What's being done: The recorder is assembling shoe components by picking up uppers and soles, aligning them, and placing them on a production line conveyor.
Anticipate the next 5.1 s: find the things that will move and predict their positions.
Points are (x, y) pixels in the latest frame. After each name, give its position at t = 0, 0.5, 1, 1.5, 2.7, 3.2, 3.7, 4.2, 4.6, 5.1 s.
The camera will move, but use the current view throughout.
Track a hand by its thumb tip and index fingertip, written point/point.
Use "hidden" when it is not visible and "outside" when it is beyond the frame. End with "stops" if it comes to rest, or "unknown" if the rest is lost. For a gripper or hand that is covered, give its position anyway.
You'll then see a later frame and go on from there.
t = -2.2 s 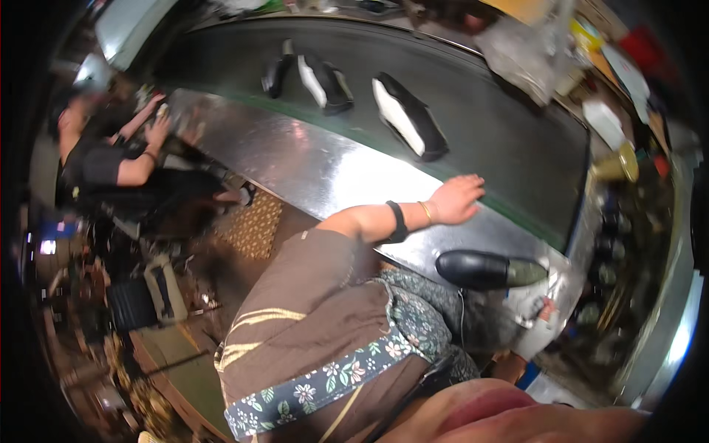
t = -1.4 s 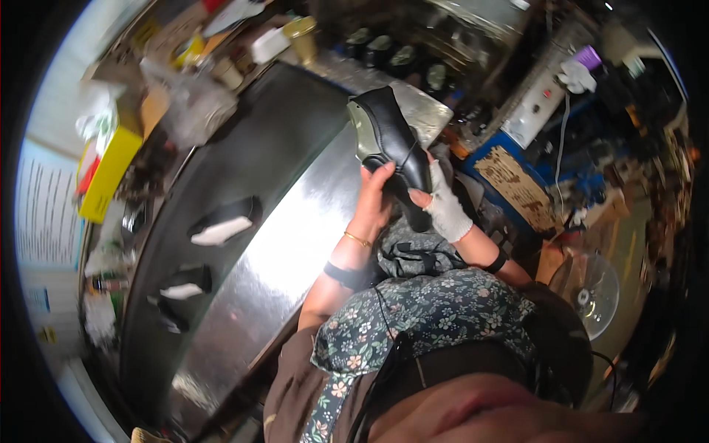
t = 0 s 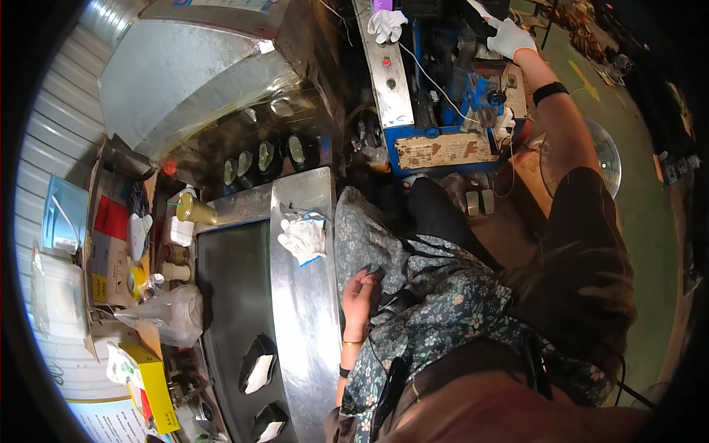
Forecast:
black leather shoe on green last: (487, 22) (469, 33) (486, 17) (475, 26) stops
black leather shoe on green last: (258, 364) (258, 364) (258, 364) (245, 351) (373, 267) (377, 269) (381, 268) (362, 271) (356, 265) (308, 274)
left hand: (369, 280)/(367, 271) (364, 284)/(364, 276) (291, 326)/(284, 327) (249, 352)/(221, 357) (361, 245)/(332, 231) (361, 245)/(344, 233) (360, 241)/(342, 230) (332, 238)/(334, 247) (348, 262)/(331, 258) (318, 288)/(312, 276)
right hand: (494, 40)/(489, 20) (473, 59)/(473, 33) (481, 26)/(480, 7) (455, 148)/(451, 145) (378, 246)/(370, 233) (378, 236)/(384, 247) (397, 248)/(399, 258) (361, 258)/(357, 236) (362, 257)/(359, 230) (345, 205)/(332, 203)

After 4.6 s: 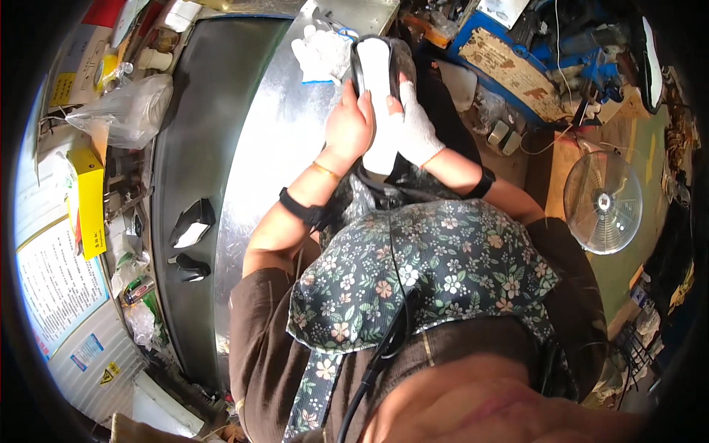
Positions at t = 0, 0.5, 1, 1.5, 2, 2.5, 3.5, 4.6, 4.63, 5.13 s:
black leather shoe on green last: (647, 64) (647, 64) (652, 60) (418, 37) (444, 148) (471, 81) outside outside stops
black leather shoe on green last: (379, 105) (322, 85) (277, 110) (265, 122) (265, 122) (265, 100) (280, 97) hidden hidden hidden
left hand: (367, 98)/(348, 85) (323, 108)/(320, 93) (320, 155)/(286, 133) (334, 62)/(363, 56) (425, 96)/(423, 93) (294, 125)/(280, 111) (308, 132)/(267, 124) (363, 159)/(359, 133) (357, 156)/(353, 133) (373, 134)/(368, 117)
right hand: (388, 102)/(400, 73) (410, 37)/(392, 28) (641, 63)/(657, 66) (437, 119)/(482, 64) (489, 104)/(444, 88) (544, 104)/(514, 85) outside (643, 102)/(650, 74) (651, 101)/(661, 81) unknown

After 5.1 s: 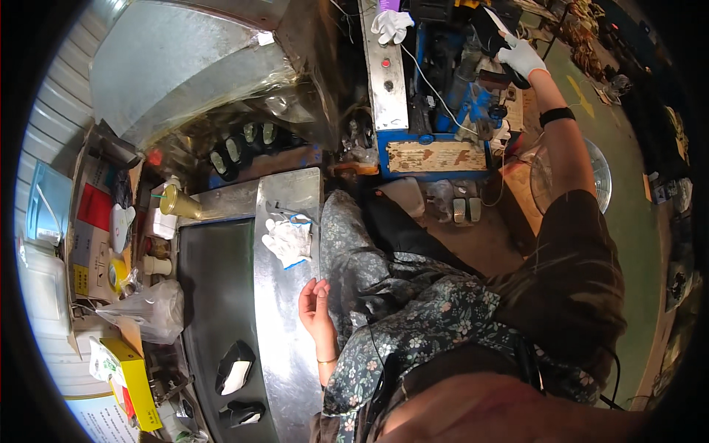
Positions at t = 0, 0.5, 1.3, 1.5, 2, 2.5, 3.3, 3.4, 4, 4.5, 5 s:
black leather shoe on green last: (498, 42) (503, 47) (468, 51) (367, 167) stops
black leather shoe on green last: (235, 369) (235, 369) (218, 360) (216, 350) (233, 324) (319, 306) (323, 284) (324, 285) (344, 290) (340, 284) (324, 289)
left hand: (319, 289)/(313, 279) (340, 286)/(335, 277) (233, 324)/(224, 330) (219, 323)/(200, 321) (252, 320)/(249, 319) (339, 277)/(304, 248) (326, 248)/(297, 233) (322, 249)/(297, 232) (327, 261)/(311, 248) (329, 255)/(312, 241) (305, 252)/(308, 262)
right hand: (500, 56)/(498, 32) (475, 60)/(479, 40) (490, 26)/(496, 15) (471, 68)/(466, 62) (316, 236)/(308, 226) (304, 223)/(305, 220) (310, 241)/(301, 230) (313, 246)/(308, 230) (349, 252)/(354, 262) (366, 264)/(373, 263) (328, 268)/(335, 242)

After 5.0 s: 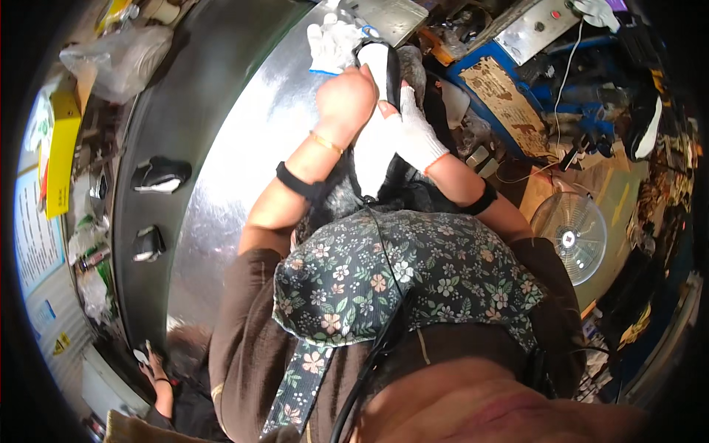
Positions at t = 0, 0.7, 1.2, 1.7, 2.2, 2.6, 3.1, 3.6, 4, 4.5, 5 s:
black leather shoe on green last: (645, 124) (645, 124) (642, 111) (471, 56) (406, 178) (423, 23) outside stops
black leather shoe on green last: (376, 120) (368, 94) (288, 98) (275, 105) (275, 105) (297, 78) (346, 101) (428, 212) (450, 216) (404, 133) (519, 101)
left hand: (365, 70)/(354, 82) (358, 124)/(355, 112) (316, 166)/(318, 138) (372, 72)/(389, 70) (414, 146)/(405, 130) (313, 103)/(286, 85) (323, 102)/(328, 80) (430, 219)/(448, 159) (460, 217)/(472, 172) (364, 75)/(383, 78) (387, 109)/(394, 100)
right hand: (385, 102)/(404, 84) (398, 76)/(388, 66) (632, 113)/(649, 118) (457, 124)/(510, 80) (451, 179)/(441, 142) (473, 48)/(462, 35) (404, 57)/(408, 31) (457, 220)/(457, 209) (472, 241)/(469, 216) (409, 175)/(436, 118) (524, 152)/(527, 109)

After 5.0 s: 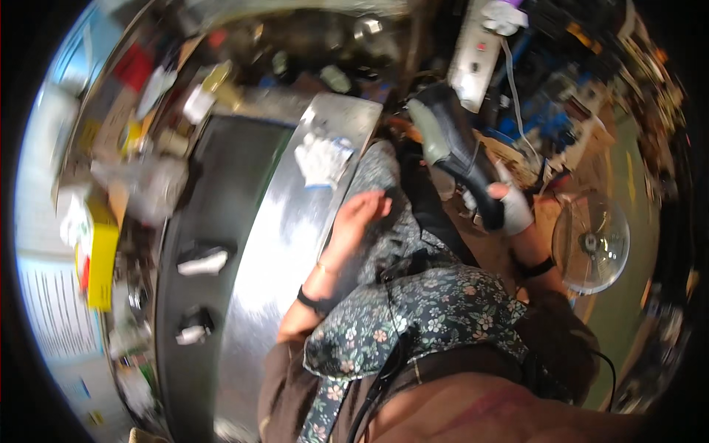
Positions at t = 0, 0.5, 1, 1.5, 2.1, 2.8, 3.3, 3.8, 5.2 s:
black leather shoe on green last: (456, 153) (598, 76) (583, 82) (573, 74) (589, 111) stops
black leather shoe on green last: (204, 258) (204, 258) (204, 258) (204, 258) (188, 255) (320, 261) (367, 299) (392, 312) (365, 238)
left hand: (371, 202)/(376, 192) (371, 237)/(370, 227) (372, 232)/(372, 220) (307, 226)/(304, 219) (213, 237)/(206, 258) (332, 280)/(345, 222) (407, 325)/(419, 317) (417, 360)/(433, 360) (355, 186)/(338, 157)
right hand: (491, 189)/(484, 151) (586, 87)/(596, 76) (571, 92)/(585, 75) (577, 78)/(581, 49) (543, 102)/(539, 85) (405, 170)/(386, 121) (447, 288)/(431, 251) (474, 316)/(437, 278) (389, 197)/(387, 198)

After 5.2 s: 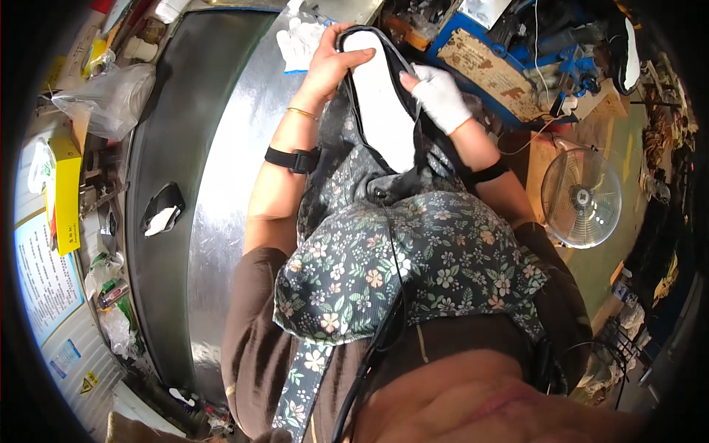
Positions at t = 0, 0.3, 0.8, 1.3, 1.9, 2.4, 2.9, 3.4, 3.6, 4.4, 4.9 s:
black leather shoe on green last: (624, 53) (624, 53) (624, 53) (624, 53) (624, 53) (624, 53) (624, 53) (647, 55) (624, 34) (409, 31) outside
black leather shoe on green last: (382, 102) (379, 118) (390, 116) (350, 112) (372, 112) (372, 102) (267, 86) (269, 98) (269, 98) (256, 84) (261, 76)
left hand: (371, 56)/(354, 28) (371, 77)/(359, 54) (354, 65)/(357, 50) (326, 74)/(323, 88) (349, 34)/(356, 60) (361, 132)/(345, 101) (289, 152)/(259, 111) (345, 124)/(338, 104) (396, 88)/(394, 65) (266, 105)/(238, 93) (279, 103)/(246, 97)
right hand: (404, 75)/(399, 80) (388, 88)/(388, 97) (389, 107)/(388, 86) (355, 91)/(366, 74) (397, 40)/(386, 60) (381, 27)/(373, 33) (534, 5)/outside (595, 64)/(626, 63) (518, 70)/(575, 51) (468, 57)/(445, 50) outside

